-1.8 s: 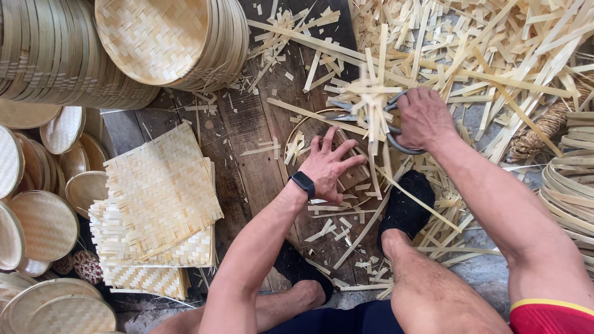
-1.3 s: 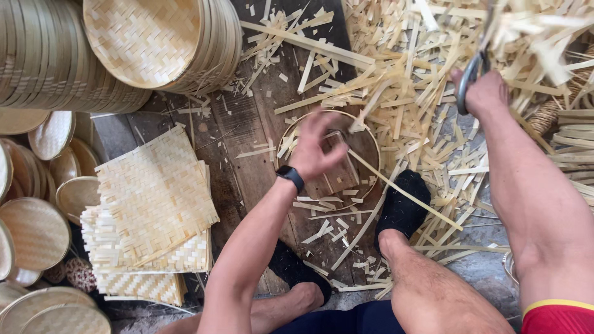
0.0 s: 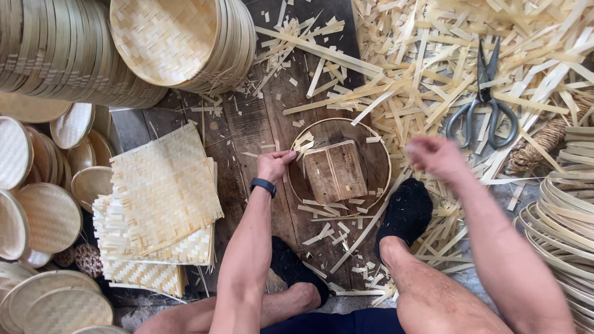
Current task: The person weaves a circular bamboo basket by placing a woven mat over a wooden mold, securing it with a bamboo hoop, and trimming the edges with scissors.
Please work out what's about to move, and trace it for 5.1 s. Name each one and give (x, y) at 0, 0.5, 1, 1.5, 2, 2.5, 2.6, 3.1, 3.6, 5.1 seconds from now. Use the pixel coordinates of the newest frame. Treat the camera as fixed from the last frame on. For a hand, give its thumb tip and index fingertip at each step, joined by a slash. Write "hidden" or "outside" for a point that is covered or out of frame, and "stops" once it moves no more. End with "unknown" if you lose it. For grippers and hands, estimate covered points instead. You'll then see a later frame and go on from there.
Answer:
round wooden mold: (336, 169) (335, 170) (334, 159) (340, 147) (347, 142) (380, 183) (361, 171) (341, 162) (322, 154) (322, 154)
round woven bamboo basket: (339, 167) (337, 167) (335, 157) (326, 145) (330, 136) (258, 151) (248, 139) (306, 149) (307, 132) (137, 29)
left hand: (294, 154)/(290, 152) (298, 191)/(300, 200) (311, 189)/(313, 191) (310, 184)/(297, 155) (313, 167)/(295, 135) (212, 155)/(227, 138) (189, 138)/(209, 138) (253, 124)/(255, 119) (331, 190)/(338, 170) (186, 87)/(192, 63)
right hand: (411, 153)/(413, 144) (382, 176)/(385, 174) (376, 177)/(375, 182) (336, 175)/(384, 129) (334, 172)/(378, 126) (414, 193)/(391, 174) (390, 184)/(374, 172) (385, 189)/(387, 187) (384, 186)/(386, 186) (384, 181)/(387, 182)

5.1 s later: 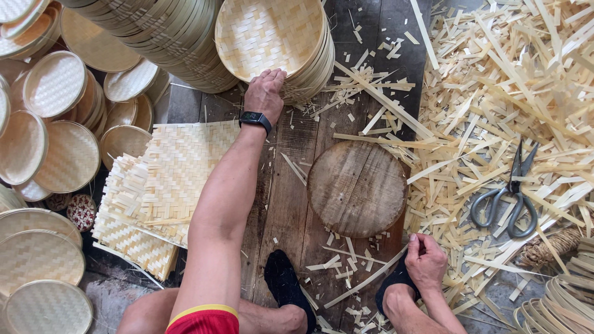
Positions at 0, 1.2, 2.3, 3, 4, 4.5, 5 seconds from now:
round woven bamboo basket: (270, 32) (292, 70) stops
woven bamboo mat: (186, 174) (197, 174) (383, 202) (374, 190) (386, 198) stops
left hand: (269, 90)/(283, 73) (241, 181)/(236, 179) (337, 241)/(339, 224) (324, 195)/(303, 180) (375, 253)/(373, 269) (426, 263)/(446, 269) (401, 272)/(393, 331)
right hand: (413, 235)/(415, 237) (417, 240)/(418, 241) (420, 217)/(420, 209) (416, 210)/(423, 208) outside outside (407, 315)/(448, 324)

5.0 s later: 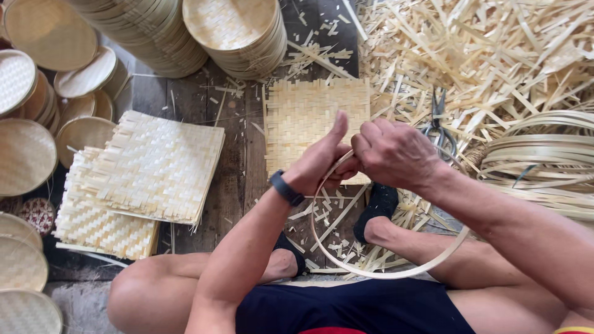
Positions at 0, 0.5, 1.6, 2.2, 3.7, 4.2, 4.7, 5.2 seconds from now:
woven bamboo mat: (311, 121) (311, 121) (311, 121) (311, 121) (311, 121) (311, 121) (311, 121) (327, 112)
bamboo hoop: (390, 212) (391, 194) (343, 148) (336, 139) (319, 124) (319, 125) (317, 125) (324, 121)
left hand: (336, 112)/(340, 166) (321, 114)/(329, 156) (285, 106)/(297, 116) (272, 102)/(287, 116) (276, 127)/(272, 122) (278, 126)/(275, 125) (282, 115)/(276, 110) (314, 83)/(314, 81)
right hand: (347, 150)/(373, 146) (342, 146)/(361, 141) (402, 103)/(394, 123) (396, 95)/(390, 119) (363, 124)/(366, 120) (361, 124)/(365, 120) (336, 137)/(351, 105) (315, 159)/(303, 133)

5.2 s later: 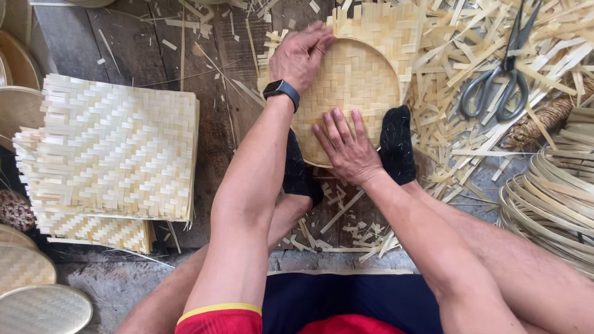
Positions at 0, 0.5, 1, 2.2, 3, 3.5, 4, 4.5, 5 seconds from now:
metal scissors: (506, 70) (506, 70) (506, 70) (506, 70) (480, 102) (480, 122) (438, 126) (447, 128) (421, 111)
round wooden mold: hidden hidden hidden (347, 120) (355, 110) (353, 118) (357, 118) (358, 120) (359, 113)
woven bamboo mat: (348, 88) (345, 90) (329, 119) (328, 117) (334, 112) (334, 118) (338, 118) stops
bamboo hoop: (343, 102) (341, 105) (333, 109) (349, 132) (359, 111) (354, 120) (358, 120) (360, 121) (362, 116)
left hand: (330, 42)/(329, 34) (331, 41)/(334, 31) (332, 41)/(319, 61) (346, 163)/(358, 162) (376, 132)/(354, 80) (371, 145)/(368, 87) (376, 151)/(362, 84) (376, 151)/(373, 85) (393, 116)/(356, 81)
right hand: (329, 154)/(313, 123) (308, 155)/(314, 130) (355, 42)/(354, 41) (508, 122)/(513, 138) (469, 123)/(471, 118) (447, 138)/(437, 142) (428, 137)/(449, 134) (436, 139)/(452, 142) (429, 115)/(443, 119)

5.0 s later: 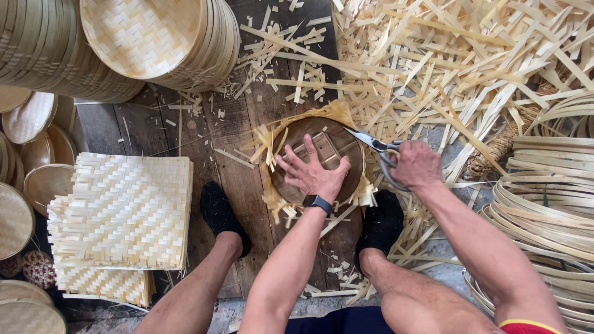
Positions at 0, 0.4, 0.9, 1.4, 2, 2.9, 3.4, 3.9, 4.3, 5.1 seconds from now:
metal scissors: (382, 151) (387, 145) (387, 144) (374, 143) (389, 150) (378, 140) (379, 139) (365, 136) (379, 140) (363, 140)
round wooden mold: (317, 158) (321, 159) (322, 161) (322, 169) (321, 167) (325, 167) (324, 168) (322, 169) (317, 168) (319, 174)
woven bamboo mat: (316, 160) (318, 162) (320, 163) (320, 169) (320, 167) (323, 168) (323, 169) (322, 169) (316, 168) (317, 175)
bamboo hoop: (317, 161) (320, 162) (321, 163) (322, 170) (321, 167) (323, 169) (323, 169) (322, 169) (316, 169) (317, 175)
left hand: (348, 159)/(307, 132) (349, 171)/(322, 132) (342, 189)/(338, 142) (331, 202)/(347, 159) (351, 184)/(324, 137) (354, 184)/(315, 135) (347, 196)/(330, 137) (333, 205)/(343, 145) (345, 180)/(294, 138) (328, 208)/(328, 144)
right hand: (391, 154)/(407, 157) (397, 147)/(412, 150) (390, 148)/(414, 142) (382, 145)/(400, 135) (388, 143)/(409, 146) (403, 137)/(411, 139) (393, 148)/(408, 136) (376, 145)/(395, 131) (394, 146)/(413, 136) (379, 149)/(397, 141)

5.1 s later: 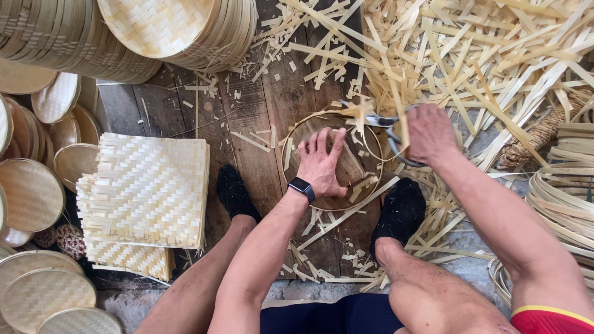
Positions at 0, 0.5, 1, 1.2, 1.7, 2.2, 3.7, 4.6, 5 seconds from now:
metal scissors: (382, 124) (378, 125) (376, 125) (388, 126) (414, 112) (449, 143) (444, 94) stops
round wooden mold: (334, 160) (331, 159) (331, 160) (329, 160) (330, 164) (332, 162) (337, 158) (338, 148) (334, 145)
woven bamboo mat: (332, 161) (331, 161) (330, 162) (327, 161) (328, 165) (330, 163) (337, 159) (338, 149) (334, 146)
bamboo hoop: (332, 161) (331, 161) (330, 162) (327, 161) (328, 165) (330, 163) (337, 159) (338, 149) (334, 146)
left hand: (343, 194)/(344, 128) (358, 174)/(327, 129) (346, 191)/(346, 139) (338, 194)/(348, 145) (337, 200)/(355, 154) (343, 196)/(358, 152) (296, 131)/(293, 132) (302, 169)/(306, 173) (313, 179)/(314, 178)
right hand: (399, 133)/(419, 124) (409, 132)/(419, 118) (410, 130)/(411, 116) (420, 122)/(425, 125) (414, 125)/(430, 128) (443, 152)/(458, 152) (380, 148)/(381, 147) (378, 160)/(374, 166) (369, 167)/(370, 164)

